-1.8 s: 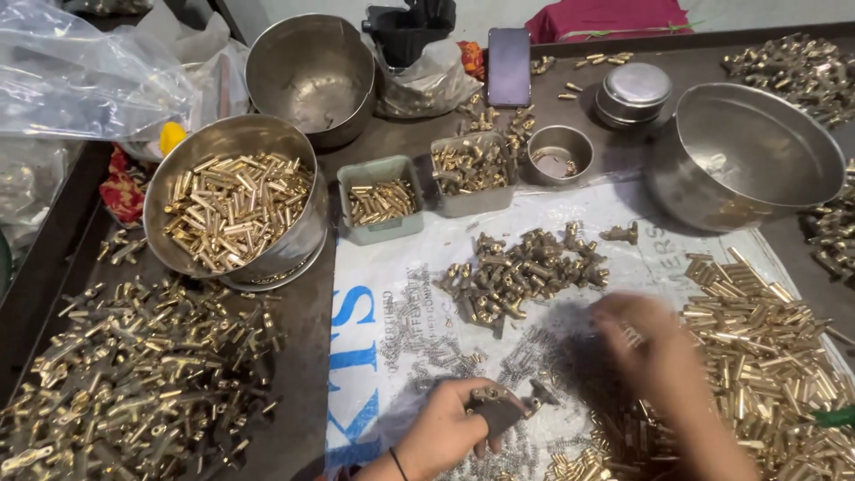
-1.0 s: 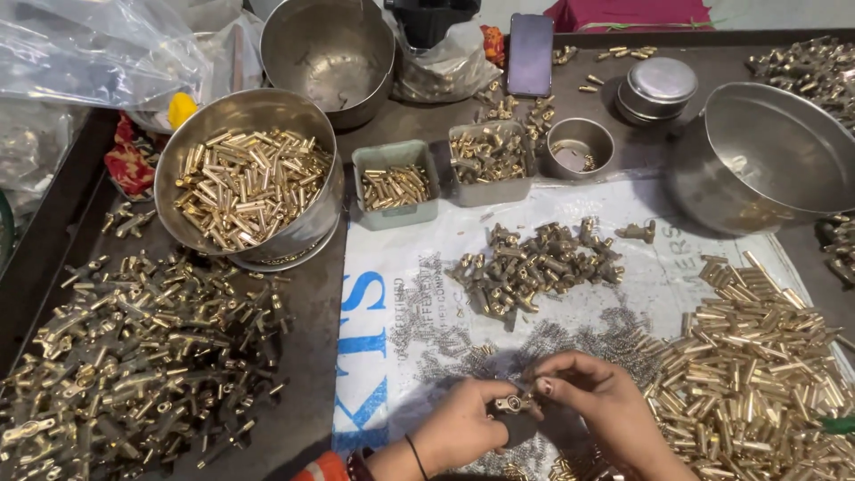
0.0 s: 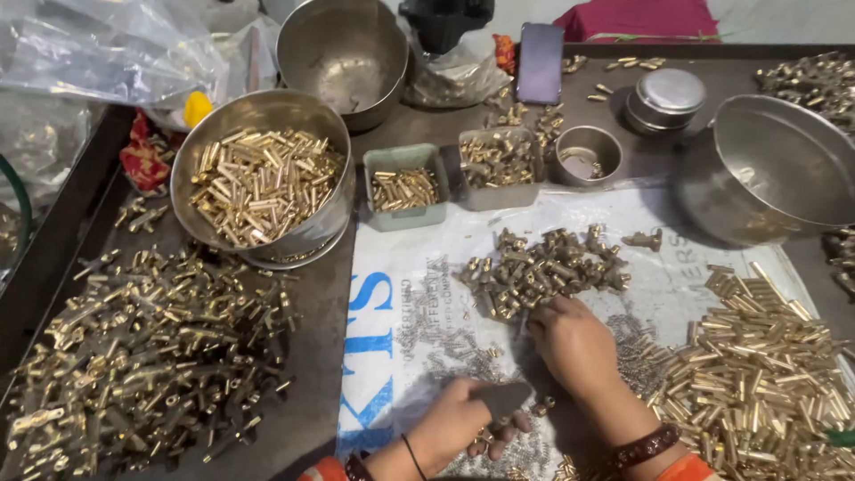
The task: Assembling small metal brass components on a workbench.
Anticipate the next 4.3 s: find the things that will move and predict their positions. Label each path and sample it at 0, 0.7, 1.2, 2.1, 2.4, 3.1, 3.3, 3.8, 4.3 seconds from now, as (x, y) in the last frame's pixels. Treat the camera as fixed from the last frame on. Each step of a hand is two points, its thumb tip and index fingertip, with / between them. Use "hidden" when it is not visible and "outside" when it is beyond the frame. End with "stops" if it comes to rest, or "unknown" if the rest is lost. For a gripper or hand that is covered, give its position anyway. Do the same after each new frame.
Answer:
bunch of brass fittings: (494, 430) (489, 412) (492, 426) (530, 369) (533, 409) (535, 411) (540, 413) (524, 407) (527, 413)
brass pin: hidden hidden hidden hidden hidden hidden (709, 324) (552, 396) hidden
left hand: (515, 390)/(519, 424) (493, 362)/(511, 399) (507, 380)/(523, 408) (540, 399)/(552, 378) (540, 431)/(552, 406) (548, 439)/(560, 419) (557, 432)/(564, 413) (542, 430)/(541, 413) (543, 440)/(538, 426)
right hand: (533, 325)/(533, 318) (521, 413)/(516, 396) (539, 409)/(539, 401) (597, 438)/(583, 411) (588, 427)/(581, 394) (619, 363)/(619, 354) (687, 327)/(701, 326) (567, 401)/(556, 387) (558, 414)/(547, 402)

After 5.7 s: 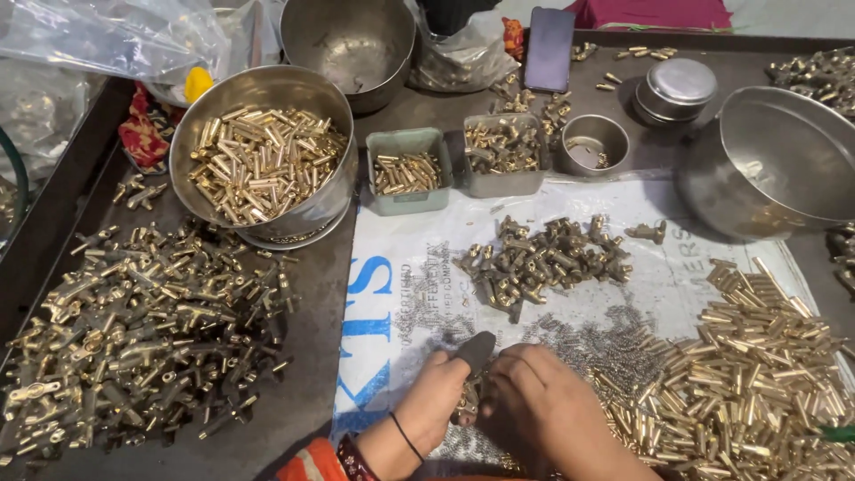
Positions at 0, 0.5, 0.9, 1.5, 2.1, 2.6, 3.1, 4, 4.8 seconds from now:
bunch of brass fittings: (468, 401) (486, 409) (477, 423) (516, 407) (491, 388) (500, 404) (505, 379) (512, 389) (480, 397)
left hand: (474, 356)/(483, 364) (499, 371)/(517, 381) (502, 389)/(513, 409) (512, 429)/(537, 411) (512, 408)/(517, 398) (527, 427)/(528, 410) (514, 404)/(526, 383) (526, 410)/(529, 401) (499, 373)/(510, 390)
right hand: (500, 385)/(501, 369) (539, 318)/(542, 304) (541, 312)/(552, 289) (517, 356)/(507, 336) (518, 393)/(519, 381) (533, 415)/(530, 404) (705, 316)/(710, 308) (554, 394)/(543, 380) (518, 365)/(507, 343)

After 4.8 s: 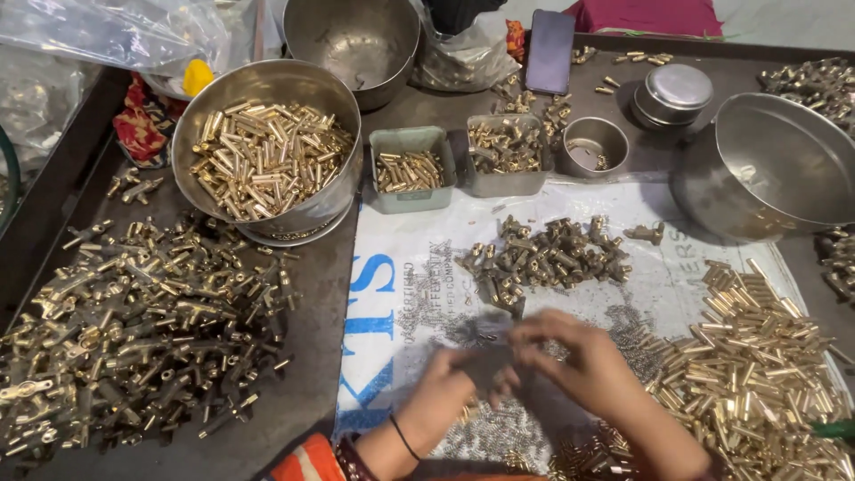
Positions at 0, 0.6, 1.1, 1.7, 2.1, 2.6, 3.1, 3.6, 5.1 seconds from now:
bunch of brass fittings: (484, 395) (459, 389) (466, 396) (356, 335) hidden hidden hidden hidden hidden
bunch of brass fittings: hidden hidden hidden hidden hidden (467, 268) (478, 397) (471, 390) (492, 374)
left hand: (503, 371)/(513, 387) (459, 334)/(487, 353) (464, 346)/(486, 350) (359, 307)/(375, 296) (264, 261)/(240, 218) (455, 280)/(468, 246) (468, 344)/(491, 342) (465, 342)/(490, 352) (493, 404)/(503, 376)
right hand: (521, 363)/(511, 341) (510, 354)/(505, 339) (503, 380)/(502, 365) (521, 376)/(521, 357) (545, 395)/(540, 377) (575, 412)/(572, 400) (515, 400)/(507, 357) (588, 374)/(580, 354) (551, 398)/(530, 367)

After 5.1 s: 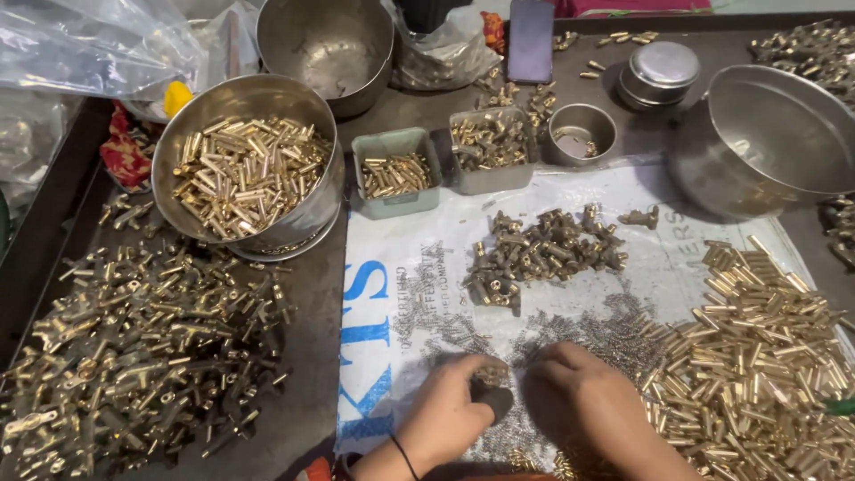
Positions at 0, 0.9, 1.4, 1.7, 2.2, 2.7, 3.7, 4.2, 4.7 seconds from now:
bunch of brass fittings: (490, 375) (514, 392) (510, 388) (508, 379) (511, 382) (509, 381) (499, 403) (450, 378) (463, 384)
left hand: (493, 406)/(501, 377) (517, 413)/(518, 384) (525, 412)/(531, 385) (524, 396)/(532, 382) (528, 402)/(537, 390) (522, 402)/(532, 386) (506, 377)/(521, 398) (450, 339)/(467, 371) (454, 342)/(476, 358)
right hand: (552, 396)/(529, 366) (538, 402)/(533, 385) (622, 337)/(619, 319) (711, 323)/(712, 302) (689, 324)/(695, 310) (645, 331)/(640, 319) (532, 383)/(524, 357) (498, 342)/(489, 329) (489, 376)/(483, 359)

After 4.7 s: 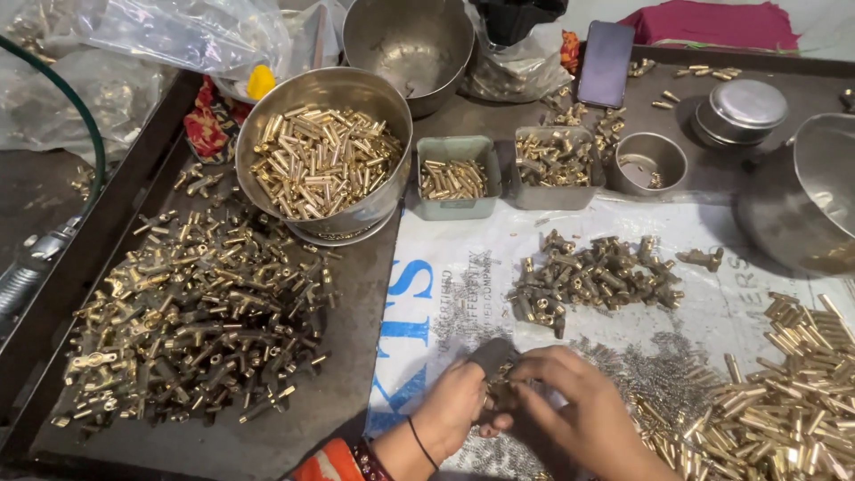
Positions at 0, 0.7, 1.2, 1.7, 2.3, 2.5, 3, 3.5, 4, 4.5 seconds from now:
bunch of brass fittings: (498, 394) (490, 381) (506, 369) (498, 369) (561, 401) (562, 403) (555, 412) (577, 420) (543, 424) (555, 415)
brass pin: hidden hidden hidden hidden hidden hidden (721, 339) (591, 413) hidden hidden
left hand: (493, 351)/(513, 370) (484, 351)/(498, 368) (502, 399)/(513, 366) (498, 389)/(504, 368) (566, 422)/(574, 397) (565, 428)/(580, 402) (565, 432)/(571, 418) (563, 441)/(588, 422) (571, 403)/(576, 424) (575, 367)/(587, 421)
right hand: (526, 390)/(523, 373) (552, 333)/(560, 301) (544, 357)/(543, 341) (531, 366)/(531, 347) (593, 409)/(591, 389) (608, 409)/(599, 386) (722, 364)/(723, 356) (612, 410)/(606, 397) (675, 412)/(668, 395) (640, 456)/(637, 434)

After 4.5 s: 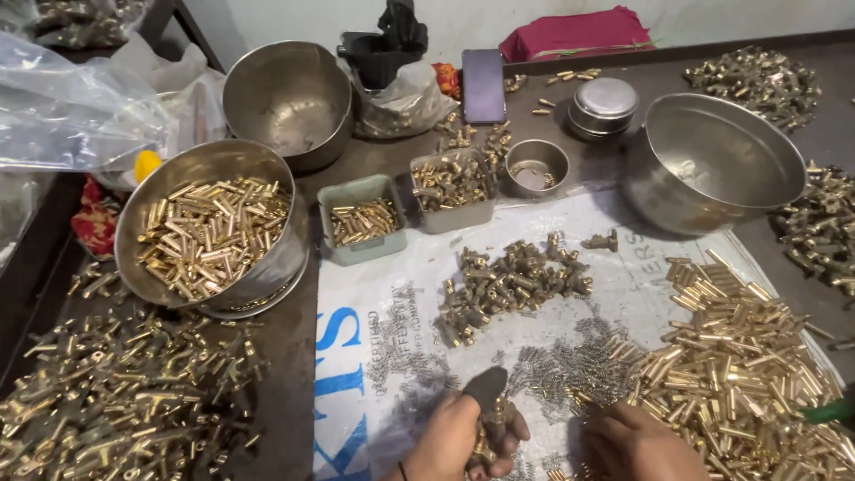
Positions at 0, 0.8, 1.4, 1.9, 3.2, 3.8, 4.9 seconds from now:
bunch of brass fittings: (489, 434) (490, 447) (495, 456) (480, 450) (481, 401) (486, 413) (510, 428)
left hand: (499, 380)/(519, 431) (492, 381)/(510, 437) (505, 408)/(519, 431) (496, 414)/(508, 428) (493, 420)/(493, 401) (495, 436)/(500, 414) (517, 454)/(530, 430)
right hand: (595, 447)/(589, 425) (557, 419)/(547, 395) (524, 445)/(526, 425) (569, 296)/(576, 271) (509, 391)/(499, 373) (544, 401)/(530, 377) (545, 422)/(533, 407)

